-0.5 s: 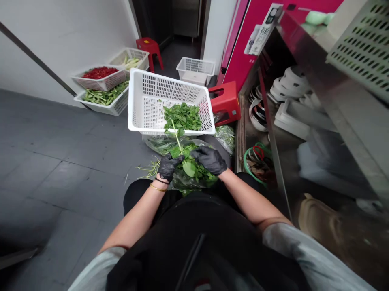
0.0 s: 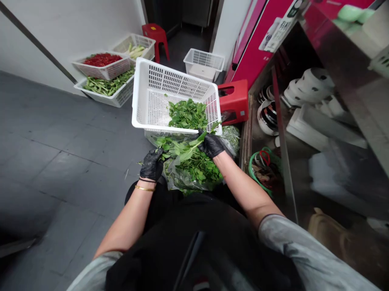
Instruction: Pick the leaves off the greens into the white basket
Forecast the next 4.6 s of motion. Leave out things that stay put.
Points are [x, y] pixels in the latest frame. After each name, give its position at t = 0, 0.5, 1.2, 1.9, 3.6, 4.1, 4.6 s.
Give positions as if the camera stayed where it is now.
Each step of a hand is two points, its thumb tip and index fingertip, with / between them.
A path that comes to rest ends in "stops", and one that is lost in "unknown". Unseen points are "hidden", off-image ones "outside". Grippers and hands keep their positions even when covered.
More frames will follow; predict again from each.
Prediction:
leafy green sprig: [181, 149] [179, 145] [168, 132] [161, 104] [163, 110] [156, 121] [146, 136]
right hand: [197, 130]/[197, 132] [187, 128]/[185, 134] [190, 125]/[192, 130] [158, 109]/[160, 117] [174, 104]/[175, 111] unknown

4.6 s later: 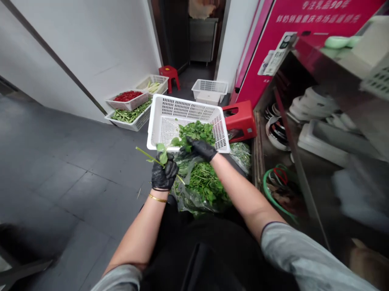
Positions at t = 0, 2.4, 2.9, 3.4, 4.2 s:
right hand: [187, 138]/[186, 144] [172, 168]/[172, 170] unknown

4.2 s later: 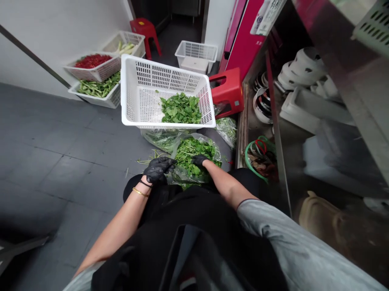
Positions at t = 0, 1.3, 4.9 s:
leafy green sprig: hidden [194, 144] [165, 166]
left hand: [173, 160]/[175, 161] [170, 152]/[174, 151] [159, 157]/[162, 158]

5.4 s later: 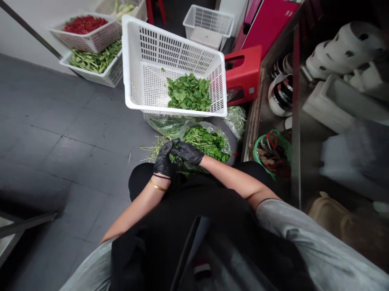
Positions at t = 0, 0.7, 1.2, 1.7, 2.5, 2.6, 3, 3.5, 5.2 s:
leafy green sprig: [174, 155] [173, 142] [135, 135] hidden hidden hidden hidden hidden hidden
leafy green sprig: hidden hidden hidden hidden [190, 150] [187, 153] [169, 146] [177, 144] hidden
left hand: [168, 141]/[172, 141] [165, 129]/[175, 127] [139, 123]/[150, 126] [138, 126]/[141, 125] [189, 160]/[188, 158] [187, 159]/[186, 159] [170, 148]/[170, 151] [177, 146]/[177, 147] [164, 140]/[168, 138]
right hand: [170, 152]/[172, 150] [167, 137]/[169, 134] [203, 80]/[201, 80] [195, 152]/[197, 150] [183, 154]/[186, 151] [180, 151]/[188, 149] [206, 68]/[204, 78] [186, 126]/[187, 130] [203, 136]/[203, 137]

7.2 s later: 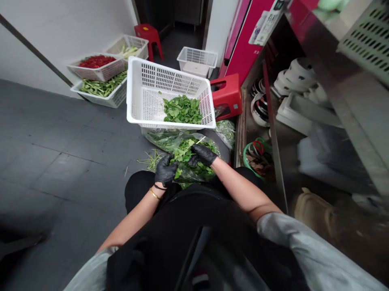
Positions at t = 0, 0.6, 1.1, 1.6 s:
left hand: [180, 162]/[176, 157] [180, 161]/[177, 161] [181, 161]/[179, 159] [182, 151]/[181, 156]
right hand: [185, 146]/[186, 154] [184, 159]/[186, 156] [180, 159]/[188, 158] [178, 162]/[184, 164]

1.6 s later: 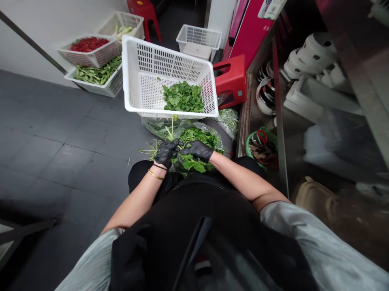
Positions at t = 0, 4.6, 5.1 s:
left hand: [183, 140]/[181, 145] [148, 138]/[145, 138] [160, 138]/[160, 138]
right hand: [178, 151]/[185, 153] [191, 87]/[192, 89] unknown

